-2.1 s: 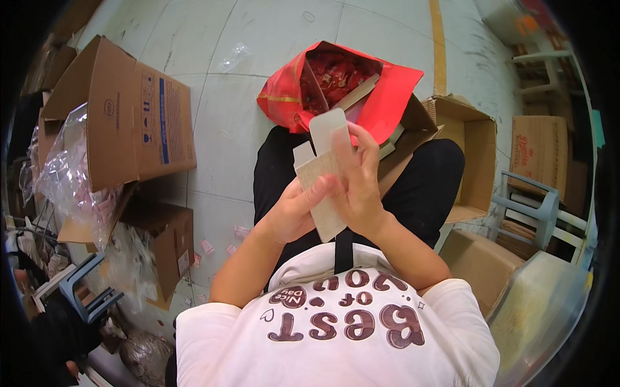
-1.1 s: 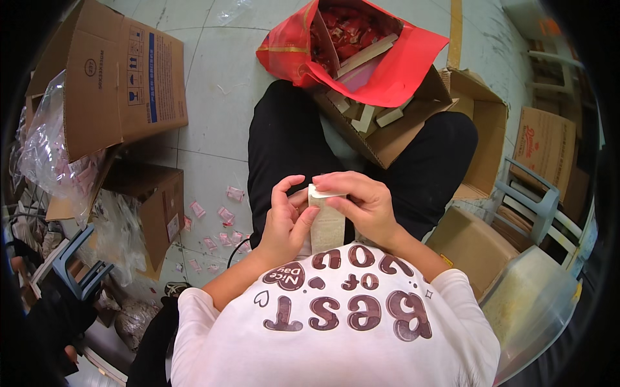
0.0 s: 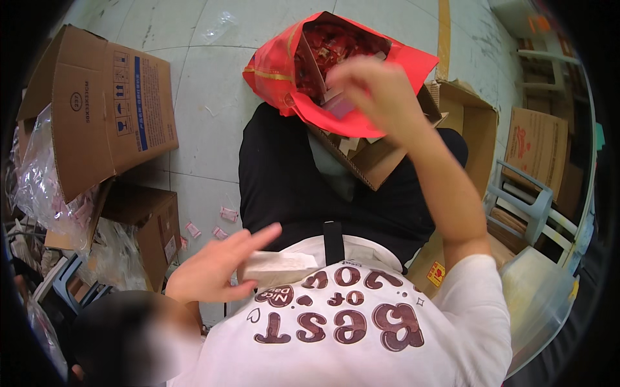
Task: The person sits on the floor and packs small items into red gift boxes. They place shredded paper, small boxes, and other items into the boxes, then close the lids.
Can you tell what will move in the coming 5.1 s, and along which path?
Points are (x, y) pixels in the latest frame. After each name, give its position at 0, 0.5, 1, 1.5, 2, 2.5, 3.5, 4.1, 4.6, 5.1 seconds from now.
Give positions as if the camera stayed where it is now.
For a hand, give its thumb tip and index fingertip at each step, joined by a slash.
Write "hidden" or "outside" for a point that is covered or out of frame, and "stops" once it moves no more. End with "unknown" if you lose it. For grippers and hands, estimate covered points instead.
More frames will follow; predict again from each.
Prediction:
small beige paper box: (277, 267) (272, 214) (283, 175) (286, 172) (326, 230) (317, 236) (336, 269) (342, 249) (363, 266) (371, 256)
handful of red candy packets: hidden hidden hidden (347, 122) (341, 222) (319, 225) (336, 265) (336, 237) hidden hidden
left hand: (260, 284)/(267, 255) (271, 240)/(268, 197) (302, 200)/(289, 164) (309, 198)/(283, 161) (342, 248)/(326, 219) (325, 249)/(319, 218) (331, 273)/(334, 259) (344, 253)/(312, 233) (359, 261)/(359, 257) (365, 256)/(357, 244)
right hand: (342, 85)/(333, 79) (333, 63)/(327, 56) (330, 70)/(327, 64) (379, 118)/(364, 87) (349, 219)/(341, 213) (328, 230)/(333, 225) (318, 177)/(327, 169) (356, 241)/(362, 195) (369, 257)/(365, 251) (372, 246)/(369, 224)

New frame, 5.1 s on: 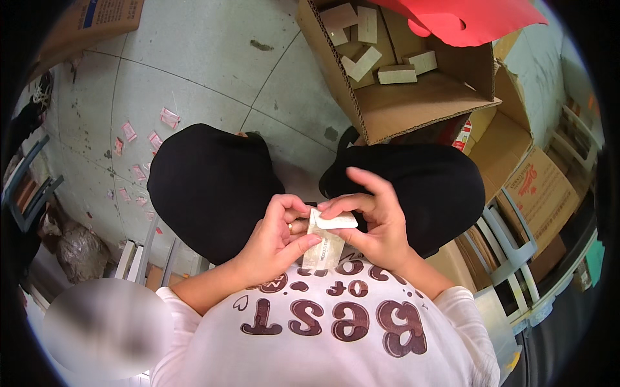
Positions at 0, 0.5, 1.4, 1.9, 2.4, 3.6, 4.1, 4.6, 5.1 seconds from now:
small beige paper box: hidden hidden outside outside (344, 11) (306, 201) (279, 227) (277, 237) (249, 234)
left hand: (316, 238)/(310, 214) (321, 233)/(327, 193) unknown
right hand: (333, 228)/(339, 191) (348, 217)/(333, 193) unknown

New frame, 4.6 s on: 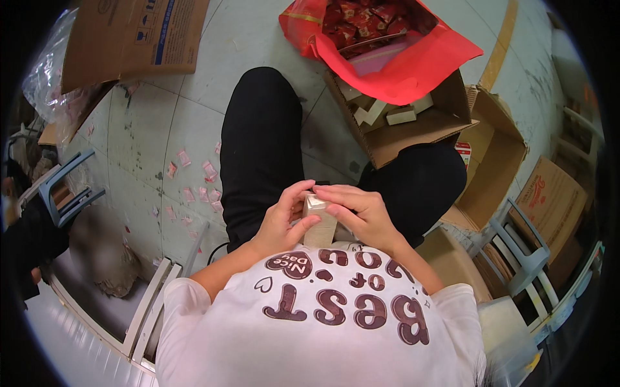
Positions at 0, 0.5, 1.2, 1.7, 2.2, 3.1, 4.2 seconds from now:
small beige paper box: (319, 223) (299, 225) (252, 172) (289, 140) (329, 119) (331, 199) (344, 201)
left hand: (318, 220)/(311, 183) (281, 232)/(282, 207) (271, 205)/(254, 151) (309, 170)/(297, 127) (362, 141)/(313, 97) (335, 197)/(327, 152) (352, 213)/(334, 172)
right hand: (330, 207)/(322, 190) (353, 158)/(354, 142) (351, 22)/(350, 4) (355, 34)/(356, 29) (367, 53)/(383, 37) (375, 175)/(382, 159) (351, 201)/(351, 189)

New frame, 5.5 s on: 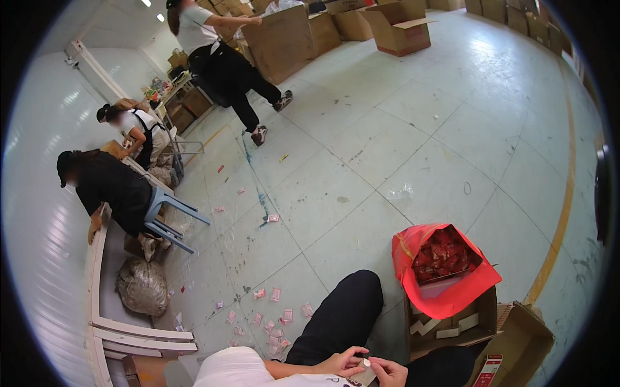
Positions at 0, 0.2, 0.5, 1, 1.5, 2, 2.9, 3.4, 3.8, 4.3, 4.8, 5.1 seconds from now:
small beige paper box: (364, 373) (364, 376) (368, 375) (378, 368) hidden hidden hidden hidden hidden hidden hidden hidden
small beige paper box: hidden hidden hidden hidden (431, 274) (394, 328) (386, 329) (380, 354) (380, 349) (362, 373) stops
left hand: (361, 368)/(367, 352) (362, 370)/(370, 354) (365, 372)/(373, 359) (360, 371)/(366, 353) (359, 358)/(367, 352) (397, 353)/(411, 333) (389, 329)/(394, 321) (364, 384)/(393, 354) (379, 366)/(390, 348) (357, 370)/(366, 352) (354, 375)/(363, 352) (350, 371)/(364, 360)
right hand: (375, 363)/(371, 359) (373, 367)/(373, 359) (377, 367)/(374, 361) (388, 371)/(394, 359) (449, 271)/(449, 271) (403, 335)/(407, 310) (395, 334)/(406, 315) (376, 346)/(397, 348) (371, 355)/(398, 332) (368, 366)/(376, 354) (374, 367)/(373, 359) (371, 374)/(374, 360)

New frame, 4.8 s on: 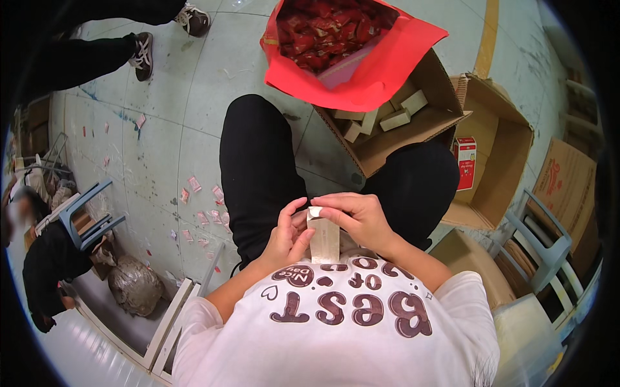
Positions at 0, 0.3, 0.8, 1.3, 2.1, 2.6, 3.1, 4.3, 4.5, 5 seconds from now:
small beige paper box: (324, 236) (320, 234) (276, 259) (271, 190) (288, 153) (321, 184) (331, 222) (314, 238) stops
handful of red candy packets: hidden hidden hidden hidden hidden (327, 180) (337, 215) hidden hidden hidden
left hand: (312, 233)/(302, 198) (304, 229)/(309, 208) (262, 277)/(271, 246) (290, 217)/(283, 167) (313, 182)/(303, 141) (330, 230)/(343, 177) (337, 238)/(334, 205) (298, 237)/(293, 219) (300, 236)/(287, 210) (301, 234)/(304, 226)
right hand: (325, 215)/(317, 203) (328, 226)/(319, 204) (336, 47)/(331, 44) (321, 64)/(323, 56) (328, 46)/(330, 45) (339, 164)/(337, 158) (329, 196)/(332, 179) (314, 229)/(311, 214) (317, 229)/(314, 215) (319, 242)/(315, 225)

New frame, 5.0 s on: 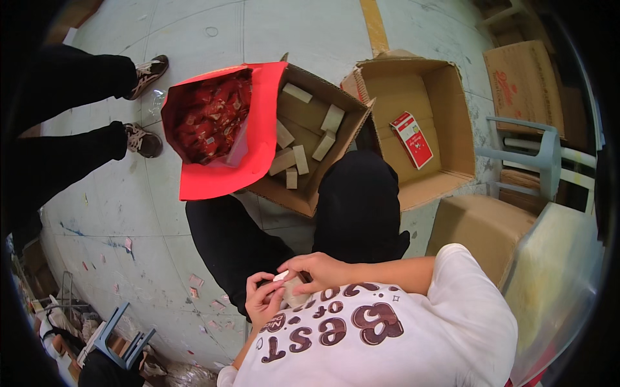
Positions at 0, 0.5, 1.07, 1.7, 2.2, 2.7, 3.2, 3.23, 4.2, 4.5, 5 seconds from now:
red bag of candies: (219, 128) (221, 106) (185, 21) (411, 49) (405, 79) (475, 89) hidden hidden hidden hidden hidden
open brown cardboard carton: (305, 137) (298, 139) (315, 156) (427, 281) (370, 294) (415, 268) (454, 285) (453, 285) outside outside outside
left hand: (282, 289)/(279, 281) (208, 149)/(200, 155) (192, 45)/(178, 54) (373, 90)/(363, 91) (380, 107)/(384, 94) (451, 173)/(450, 167) (507, 212)/(510, 234) (509, 212)/(511, 233) (460, 381)/(447, 385) outside (459, 355)/(457, 366)
right hand: (297, 289)/(288, 276) (354, 114)/(375, 117) (410, 213)/(403, 193) (428, 375)/(427, 359) (342, 353)/(344, 339) (380, 328)/(376, 314) (400, 296)/(386, 308) (400, 296)/(385, 309) outside outside outside

